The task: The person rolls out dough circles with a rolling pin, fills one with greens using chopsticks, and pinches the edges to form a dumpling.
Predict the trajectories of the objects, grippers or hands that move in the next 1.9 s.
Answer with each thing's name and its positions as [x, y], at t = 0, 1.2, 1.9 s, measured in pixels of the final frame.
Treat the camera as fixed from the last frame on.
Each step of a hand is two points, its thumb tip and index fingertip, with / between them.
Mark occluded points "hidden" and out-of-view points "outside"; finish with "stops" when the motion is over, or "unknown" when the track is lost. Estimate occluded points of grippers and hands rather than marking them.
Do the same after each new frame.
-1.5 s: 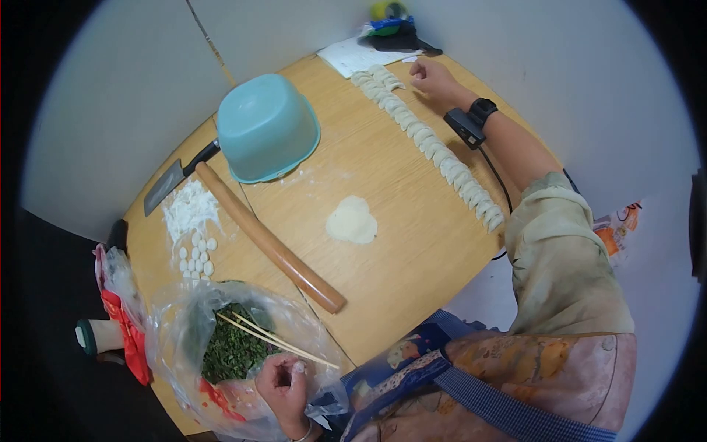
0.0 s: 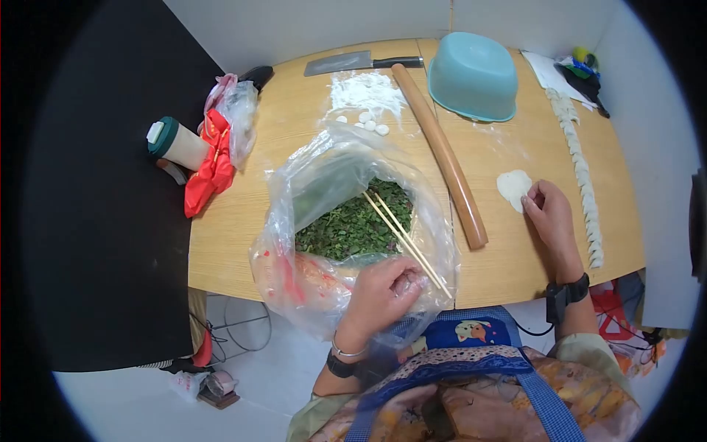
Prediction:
round white dough wrapper: [515, 190] [539, 206] [529, 204]
right hand: [526, 199]/[535, 200] [542, 206]/[543, 196] [539, 215]/[540, 209]

